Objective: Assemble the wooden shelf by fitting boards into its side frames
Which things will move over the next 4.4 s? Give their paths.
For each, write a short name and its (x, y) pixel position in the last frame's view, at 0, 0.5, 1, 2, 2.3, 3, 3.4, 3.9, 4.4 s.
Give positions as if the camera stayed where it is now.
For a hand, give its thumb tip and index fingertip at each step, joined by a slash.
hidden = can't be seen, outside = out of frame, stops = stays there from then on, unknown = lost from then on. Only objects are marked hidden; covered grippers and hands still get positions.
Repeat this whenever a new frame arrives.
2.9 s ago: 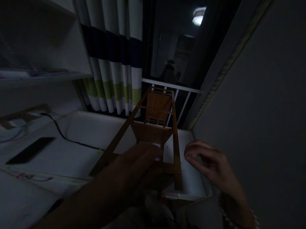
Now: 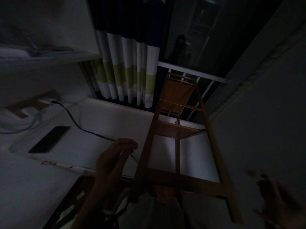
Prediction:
thin dark metal hex key: hidden (151, 178) (140, 179) hidden hidden (137, 173) (139, 174) (140, 175) hidden
left hand: (129, 151)/(137, 150) (133, 168)/(141, 164) (138, 175)/(147, 175) (139, 179)/(138, 180) (139, 181)/(140, 182) (138, 181)/(140, 178) (138, 176)/(134, 181) (140, 176)/(139, 179) (141, 175)/(137, 178)

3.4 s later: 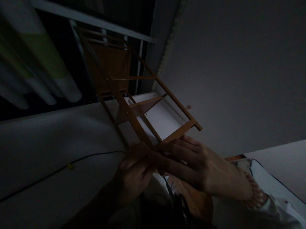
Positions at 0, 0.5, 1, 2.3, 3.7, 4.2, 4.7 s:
right hand: (169, 166)/(162, 164) (169, 156)/(163, 154) (171, 159)/(165, 160) (175, 158)/(162, 157) (171, 165)/(154, 163) (167, 155)/(166, 155) (174, 168)/(162, 164)

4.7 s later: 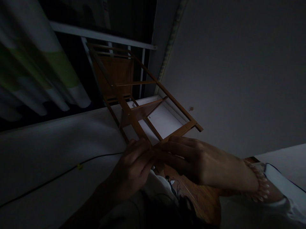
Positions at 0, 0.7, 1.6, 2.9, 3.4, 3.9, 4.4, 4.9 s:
right hand: (169, 164)/(158, 161) (165, 156)/(154, 155) (164, 156)/(154, 154) (171, 160)/(159, 162) (169, 160)/(148, 155) (167, 159)/(154, 159) (169, 150)/(161, 152) (165, 158)/(162, 156)

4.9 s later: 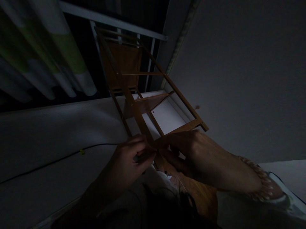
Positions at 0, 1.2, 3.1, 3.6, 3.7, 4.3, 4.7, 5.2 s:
thin dark metal hex key: (158, 150) hidden hidden hidden hidden (219, 116) (213, 115) (209, 115)
left hand: (152, 153)/(155, 156) (154, 153)/(157, 155) (126, 149)/(127, 153) unknown
right hand: (166, 154)/(162, 152) (160, 146)/(160, 153) unknown

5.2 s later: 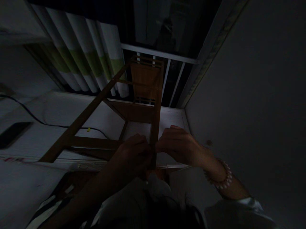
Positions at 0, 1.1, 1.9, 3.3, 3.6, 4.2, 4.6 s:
left hand: (151, 152)/(151, 157) (151, 152)/(150, 159) (154, 151)/(155, 153) (155, 149)/(156, 155) (154, 147)/(152, 154) (156, 149)/(155, 152) (158, 151)/(153, 155)
right hand: (160, 150)/(156, 153) (159, 154)/(155, 155) (157, 151)/(151, 156) (157, 149)/(158, 154) (157, 146)/(158, 151) (159, 146)/(149, 151) (158, 149)/(163, 149)

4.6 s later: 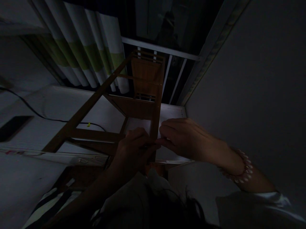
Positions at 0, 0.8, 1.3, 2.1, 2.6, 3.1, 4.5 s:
left hand: (157, 144)/(153, 147) (152, 142)/(156, 145) (157, 145)/(154, 148) (153, 144)/(158, 145) (155, 144)/(152, 148) (152, 143)/(155, 145) (151, 147)/(147, 151)
right hand: (158, 142)/(163, 142) (158, 139)/(151, 141) (168, 145)/(163, 150) (157, 139)/(150, 138) (164, 152)/(162, 152) (163, 143)/(150, 141) (157, 145)/(154, 146)

